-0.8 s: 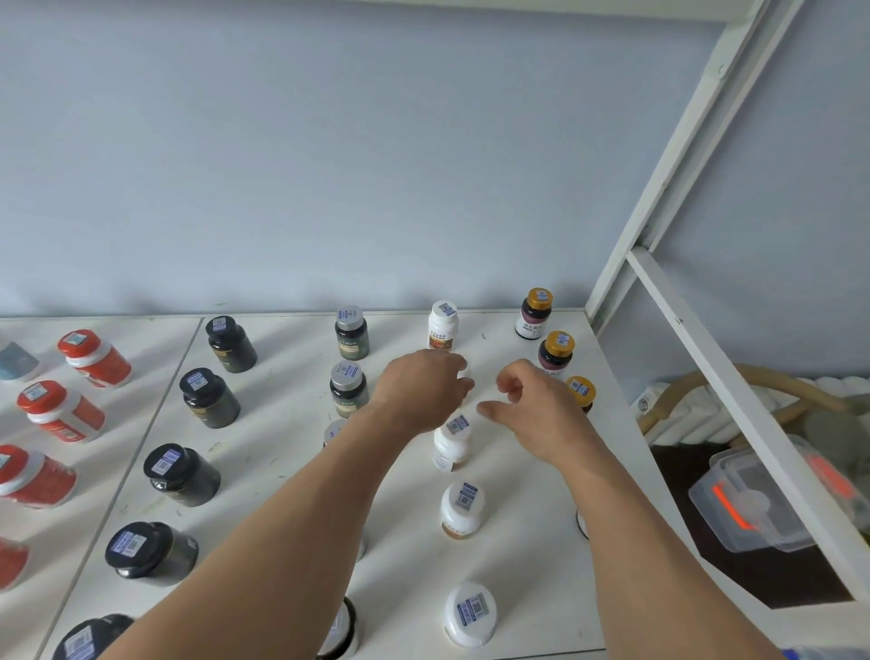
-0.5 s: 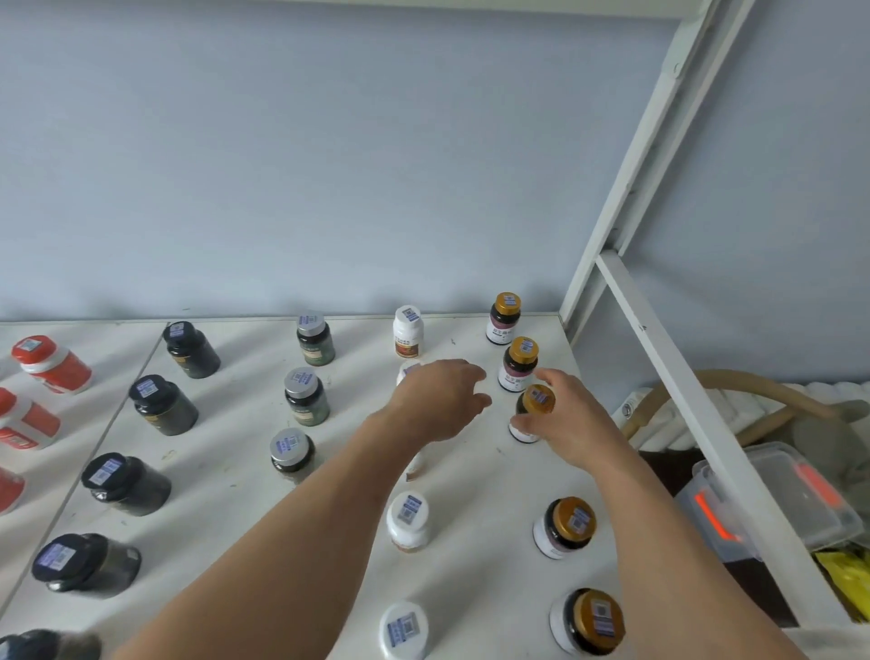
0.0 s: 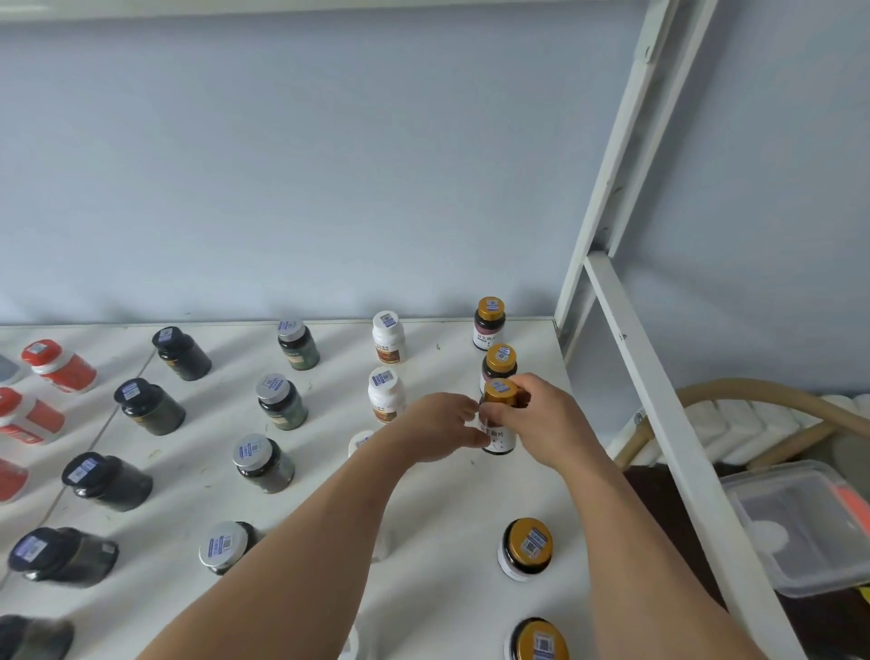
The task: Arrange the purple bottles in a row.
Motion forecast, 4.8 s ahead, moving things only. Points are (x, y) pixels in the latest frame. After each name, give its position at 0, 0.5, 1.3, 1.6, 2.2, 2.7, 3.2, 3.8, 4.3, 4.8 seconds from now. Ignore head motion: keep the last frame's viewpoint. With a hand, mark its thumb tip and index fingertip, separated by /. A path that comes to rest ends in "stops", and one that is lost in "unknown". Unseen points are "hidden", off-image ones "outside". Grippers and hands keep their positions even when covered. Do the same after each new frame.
purple bottle with orange cap: (499, 365) (499, 365) (499, 365) (499, 365) (500, 356) (502, 340) (493, 359) (492, 367) stops
purple bottle with orange cap: (488, 323) (488, 323) (488, 323) (488, 323) (488, 323) (488, 323) (488, 323) (488, 323) (484, 311) (486, 301)
left hand: (489, 439)/(478, 410) (496, 423)/(488, 418) (487, 414)/(486, 381) (476, 394)/(475, 360) (492, 374)/(480, 351) (502, 361)/(503, 350) (471, 365)/(468, 337) (465, 343)/(459, 321) (475, 339)/(466, 318) (476, 322)/(479, 315)
right hand: (482, 404)/(496, 390) (490, 374)/(502, 367) (493, 427)/(507, 390) (491, 366)/(519, 333) (496, 326)/(506, 318) (492, 303)/(502, 320) (484, 343)/(494, 338) (478, 310)/(504, 289) (471, 291)/(482, 293) (466, 271)/(485, 286)

